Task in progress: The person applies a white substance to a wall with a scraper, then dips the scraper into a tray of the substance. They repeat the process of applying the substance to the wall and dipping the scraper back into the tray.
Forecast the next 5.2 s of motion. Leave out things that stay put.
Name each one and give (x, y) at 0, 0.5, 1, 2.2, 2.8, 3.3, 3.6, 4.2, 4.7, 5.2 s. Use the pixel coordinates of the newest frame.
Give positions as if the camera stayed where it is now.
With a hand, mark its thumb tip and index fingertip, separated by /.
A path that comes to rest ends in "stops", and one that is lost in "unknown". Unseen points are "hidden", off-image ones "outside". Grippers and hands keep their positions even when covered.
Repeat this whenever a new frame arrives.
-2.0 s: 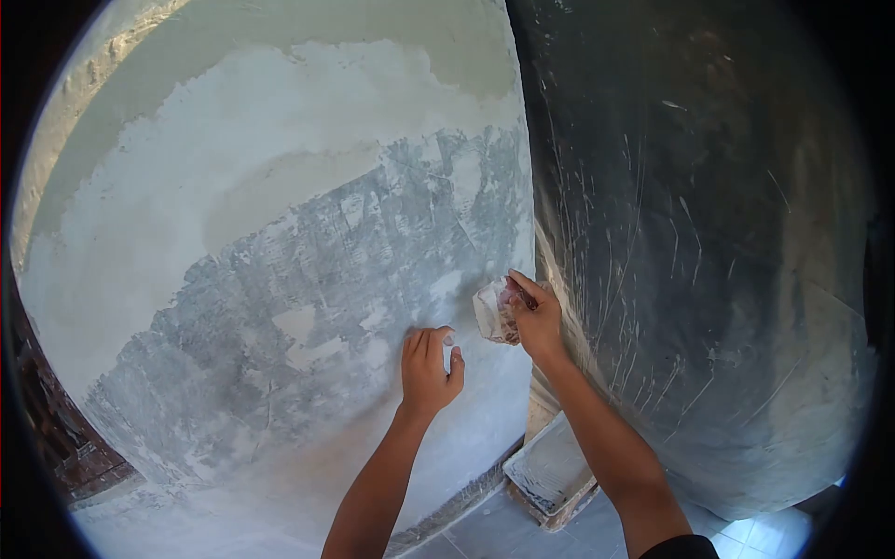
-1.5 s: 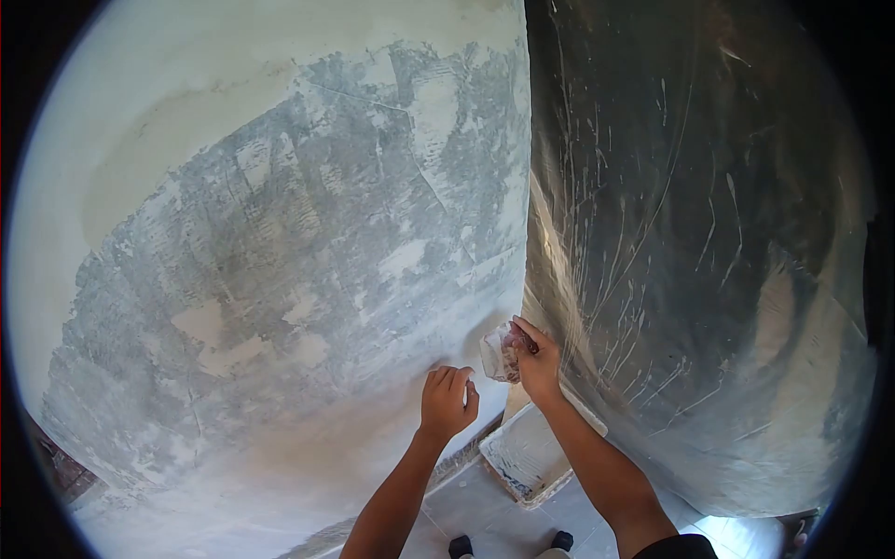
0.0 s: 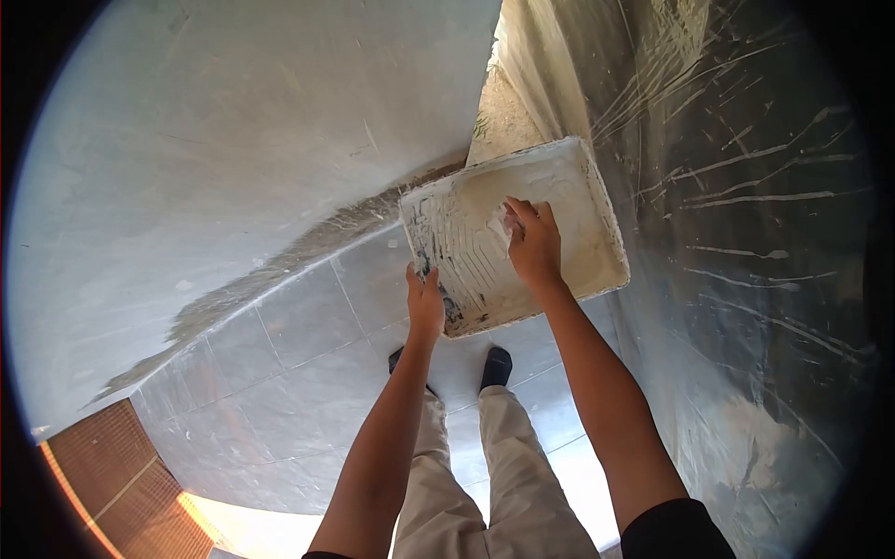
red plaster-covered scraper: (503, 224) (486, 204) (486, 216) hidden hidden hidden hidden hidden hidden hidden
right hand: (517, 229)/(509, 202) (499, 207)/(487, 184) (499, 221)/(490, 196) unknown

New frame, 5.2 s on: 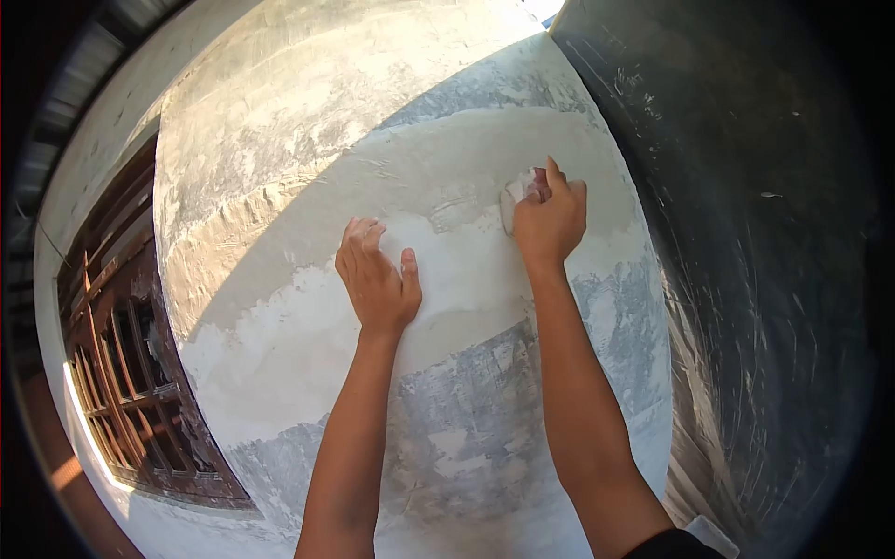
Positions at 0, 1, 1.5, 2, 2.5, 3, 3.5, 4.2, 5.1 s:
red plaster-covered scraper: (522, 197) (461, 214) (503, 180) (449, 207) (538, 185) (454, 197) (522, 165) (509, 173) (594, 305)
left hand: (402, 251)/(381, 222) (406, 251)/(382, 224) (413, 253)/(393, 223) (414, 252)/(393, 221) (415, 257)/(397, 225) (413, 257)/(399, 227) (412, 257)/(400, 228) (411, 257)/(398, 229) (520, 330)/(516, 302)
right hand: (518, 195)/(531, 165) (488, 202)/(494, 171) (494, 174)/(499, 148) (474, 190)/(470, 160) (528, 186)/(533, 156) (479, 186)/(478, 154) (517, 166)/(524, 139) (526, 172)/(531, 139) (610, 297)/(605, 265)

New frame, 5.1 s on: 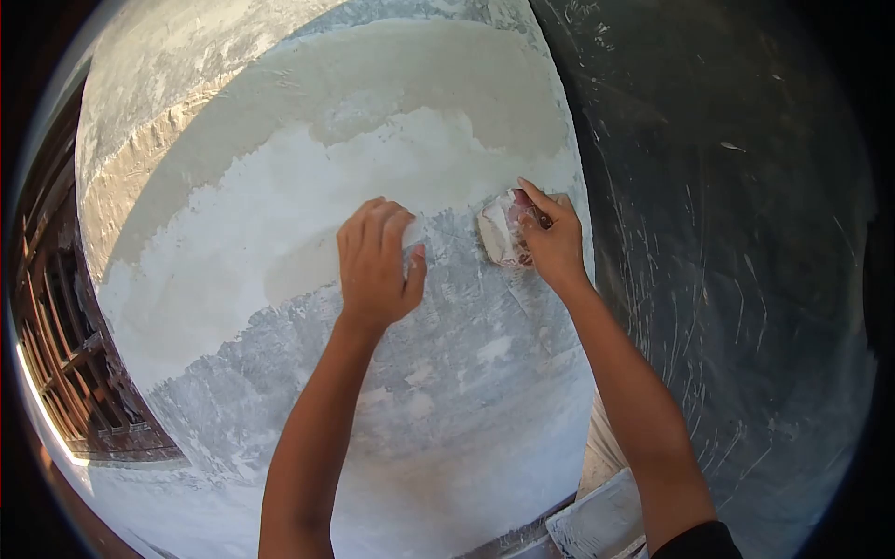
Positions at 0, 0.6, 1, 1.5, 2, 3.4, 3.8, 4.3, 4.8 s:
red plaster-covered scraper: (508, 229) (558, 405) (575, 490) (596, 540) (602, 532) (596, 523) (598, 528) (604, 531) (594, 531)
left hand: (412, 247)/(407, 214) (520, 434)/(521, 417) (553, 502)/(554, 488) (562, 551)/(551, 540) (571, 547)/(562, 552) (565, 547)/(566, 550) stops
right hand: (527, 222)/(524, 186) (564, 401)/(563, 377) (583, 484)/(581, 468) (604, 537)/(602, 524) (607, 534)/(605, 519) (603, 524)/(599, 513) (605, 528)/(601, 516) (610, 533)/(608, 520) (599, 534)/(600, 520)

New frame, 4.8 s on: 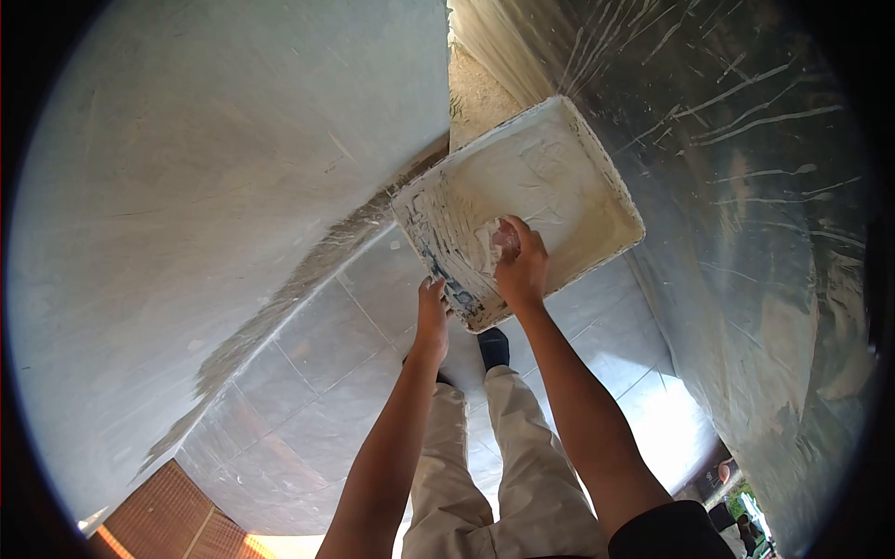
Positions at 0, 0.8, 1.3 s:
red plaster-covered scraper: (498, 243) (513, 257) (497, 250)
right hand: (510, 251)/(509, 218) (529, 259)/(522, 230) (515, 254)/(502, 229)

